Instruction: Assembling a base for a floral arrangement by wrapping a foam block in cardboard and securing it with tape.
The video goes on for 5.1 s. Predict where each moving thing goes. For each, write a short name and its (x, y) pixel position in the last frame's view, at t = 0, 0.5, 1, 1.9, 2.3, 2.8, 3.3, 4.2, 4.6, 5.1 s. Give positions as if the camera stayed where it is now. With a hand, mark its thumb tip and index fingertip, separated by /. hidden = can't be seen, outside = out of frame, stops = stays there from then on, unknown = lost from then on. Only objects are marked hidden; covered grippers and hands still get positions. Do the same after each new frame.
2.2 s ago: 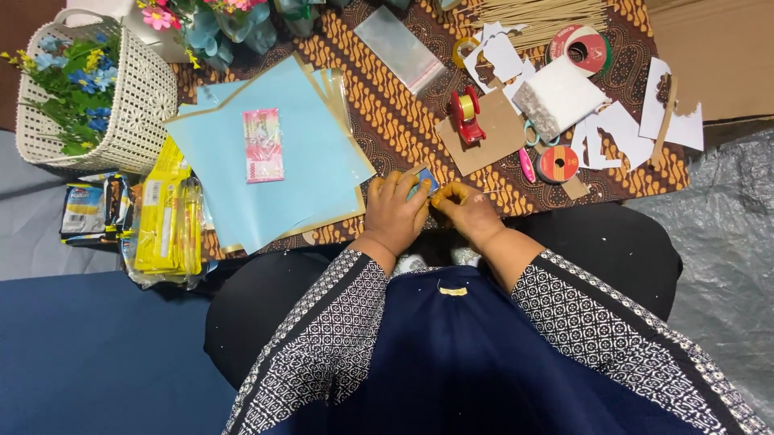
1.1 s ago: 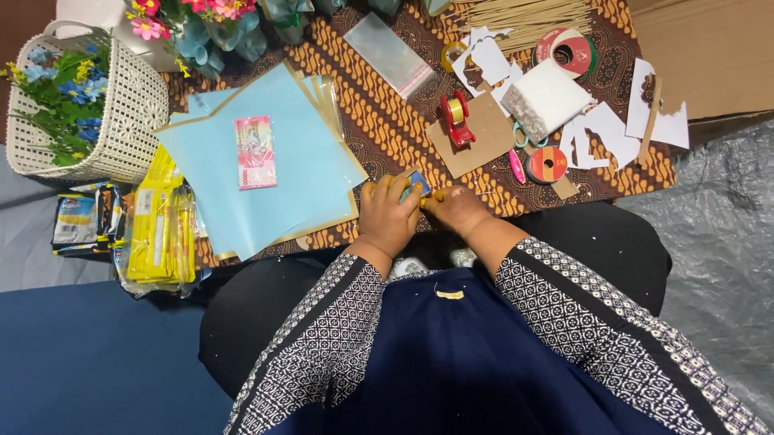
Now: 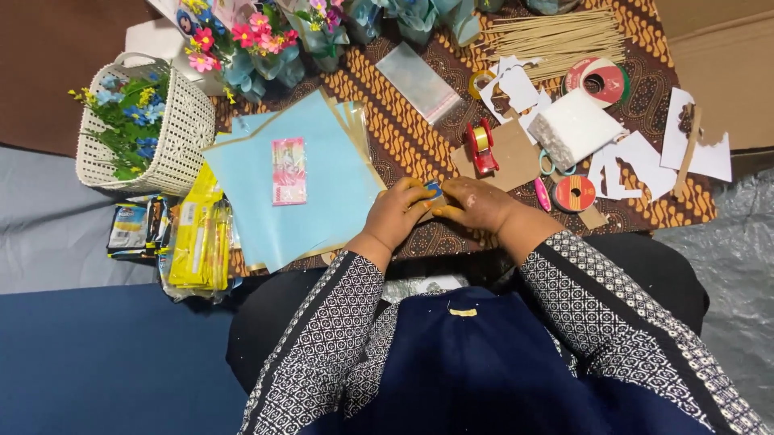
foam block wrapped in blue and brown cardboard: (432, 193) (436, 210) (434, 204) (421, 213) (419, 224) (428, 222) (436, 226) (450, 234) (452, 235) (436, 229)
left hand: (428, 206)/(431, 198) (435, 218)/(430, 215) (433, 217)/(429, 214) (423, 220)/(424, 188) (407, 230)/(426, 217) (423, 248)/(436, 222) (429, 237)/(441, 228) (450, 246)/(443, 231) (451, 247)/(449, 229) (428, 233)/(425, 218)
right hand: (437, 213)/(446, 197) (442, 222)/(428, 190) (439, 218)/(430, 185) (448, 223)/(430, 206) (457, 210)/(430, 203) (442, 230)/(430, 206) (441, 232)/(433, 196) (455, 229)/(455, 206) (462, 232)/(461, 219) (476, 211)/(466, 184)

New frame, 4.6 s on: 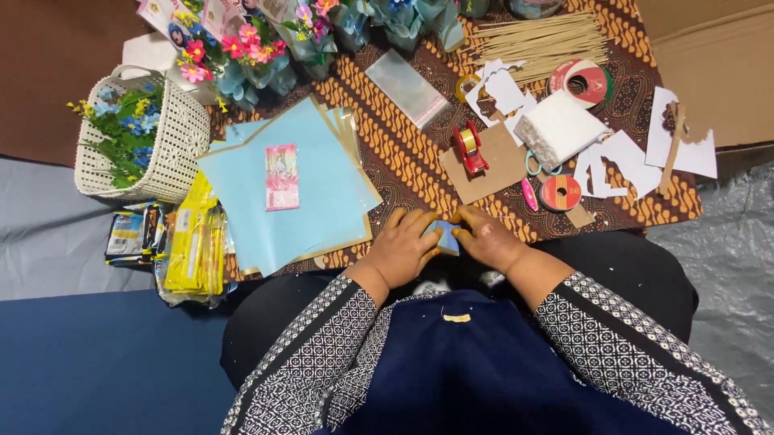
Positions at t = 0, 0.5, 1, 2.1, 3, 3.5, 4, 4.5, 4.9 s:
foam block wrapped in blue and brown cardboard: (444, 237) (427, 230) (431, 277) (432, 357) (435, 360) (438, 298) (435, 286) (433, 297) (439, 357)
left hand: (442, 248)/(440, 230) (419, 234)/(415, 220) (419, 296)/(421, 270) (434, 375)/(433, 320) (436, 390)/(458, 307) (453, 331)/(429, 292) (425, 303)/(415, 274) (451, 314)/(432, 273) (451, 313)/(445, 278)
right hand: (455, 235)/(453, 221) (464, 210)/(454, 185) (430, 302)/(424, 244) (461, 366)/(457, 351) (447, 389)/(420, 376) (466, 322)/(442, 288) (436, 308)/(432, 255) (434, 312)/(421, 273) (462, 399)/(422, 372)

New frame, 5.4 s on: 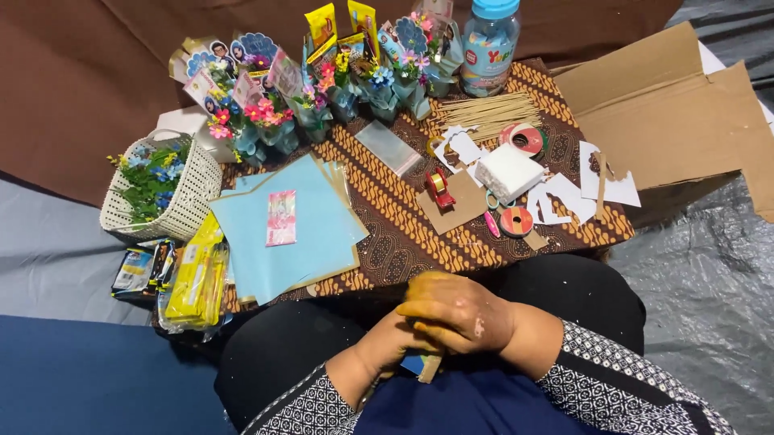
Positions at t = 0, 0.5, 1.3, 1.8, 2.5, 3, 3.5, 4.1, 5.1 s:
foam block wrapped in blue and brown cardboard: (422, 358) (421, 304) (417, 309) (412, 261) (412, 258) (415, 265) (416, 263) stops
red tape dispenser: (439, 190) (439, 190) (439, 190) (439, 190) (439, 190) (439, 190) (439, 190) (439, 190) (432, 210)
left hand: (429, 341)/(437, 322) (436, 341)/(422, 313) (418, 334)/(412, 308) (408, 271)/(395, 236) (410, 249)/(409, 252) (409, 251)/(418, 248) (409, 251)/(413, 251) (415, 260)/(414, 249) (412, 256)/(409, 250)
right hand: (420, 327)/(402, 310) (416, 318)/(409, 276) (423, 308)/(414, 298) (422, 259)/(424, 253) (416, 263)/(417, 257) (420, 273)/(419, 256) (413, 278)/(416, 263) (412, 270)/(414, 261) (445, 235)/(462, 229)

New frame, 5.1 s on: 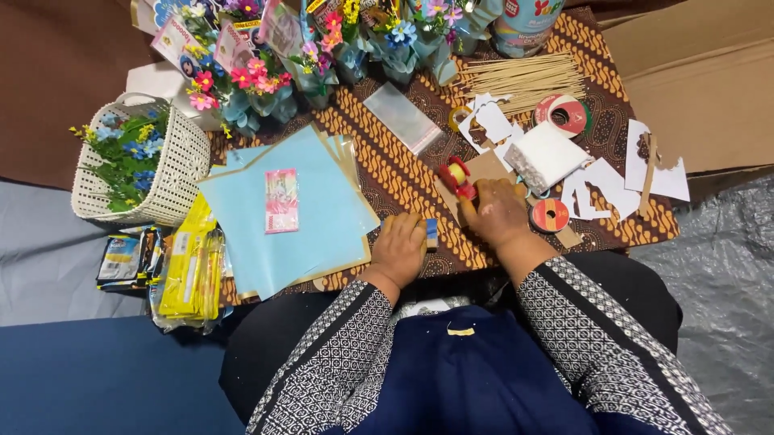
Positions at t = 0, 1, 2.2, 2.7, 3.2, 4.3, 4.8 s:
red tape dispenser: (457, 180) (433, 208) (436, 209) (438, 211) (440, 212) (439, 208) (452, 191)
left hand: (428, 230)/(424, 223) (430, 226)/(429, 197) (430, 226)/(425, 203) (430, 226)/(426, 205) (430, 228)/(426, 205) (429, 226)/(425, 197) (432, 226)/(430, 212)
right hand: (460, 199)/(480, 190) (461, 230)/(459, 208) (470, 228)/(469, 223) (478, 227)/(479, 223) (476, 229)/(475, 226) (487, 197)/(486, 192) (462, 225)/(453, 226)

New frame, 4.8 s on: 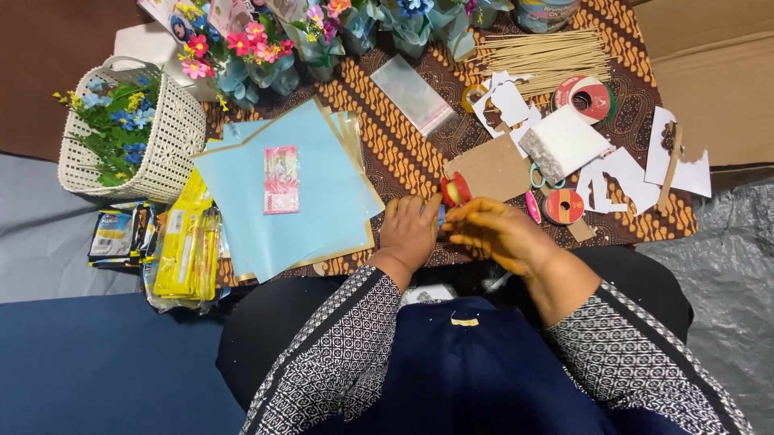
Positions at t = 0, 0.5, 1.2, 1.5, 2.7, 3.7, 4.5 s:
foam block wrapped in blue and brown cardboard: (440, 219) (439, 223) (436, 228) (438, 227) (434, 226) (428, 220) (426, 228)
left hand: (437, 212)/(437, 197) (438, 214)/(430, 211) (437, 215)/(432, 215) (437, 214)/(431, 216) (425, 227)/(426, 217) (422, 223)/(423, 218) (423, 224)/(414, 221)
right hand: (471, 214)/(462, 215) (462, 221)/(458, 217) (450, 241)/(441, 228) (440, 242)/(441, 204) (434, 235)/(432, 202) (444, 234)/(434, 218) (438, 232)/(425, 216)

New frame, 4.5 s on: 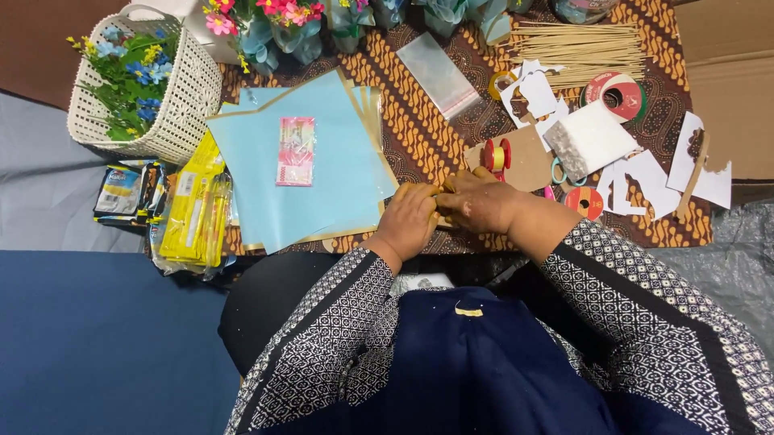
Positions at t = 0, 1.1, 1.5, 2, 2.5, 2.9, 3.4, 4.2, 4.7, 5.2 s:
foam block wrapped in blue and brown cardboard: (441, 214) (444, 209) (446, 209) (447, 208) (448, 212) (442, 207) (428, 205) (432, 218) (442, 256) (466, 298)
left hand: (439, 210)/(430, 206) (439, 210)/(436, 203) (438, 209)/(436, 203) (436, 208)/(440, 199) (438, 213)/(442, 193) (436, 211)/(443, 187) (408, 207)/(416, 169) (415, 235)/(410, 199) (425, 273)/(427, 251) (450, 327)/(457, 288)
right hand: (452, 220)/(440, 202) (461, 199)/(465, 198) (453, 203)/(460, 204) (443, 221)/(464, 190) (475, 199)/(470, 197) (443, 229)/(451, 207) (441, 227)/(447, 212) (454, 236)/(456, 229) (461, 276)/(458, 232) (479, 317)/(472, 279)

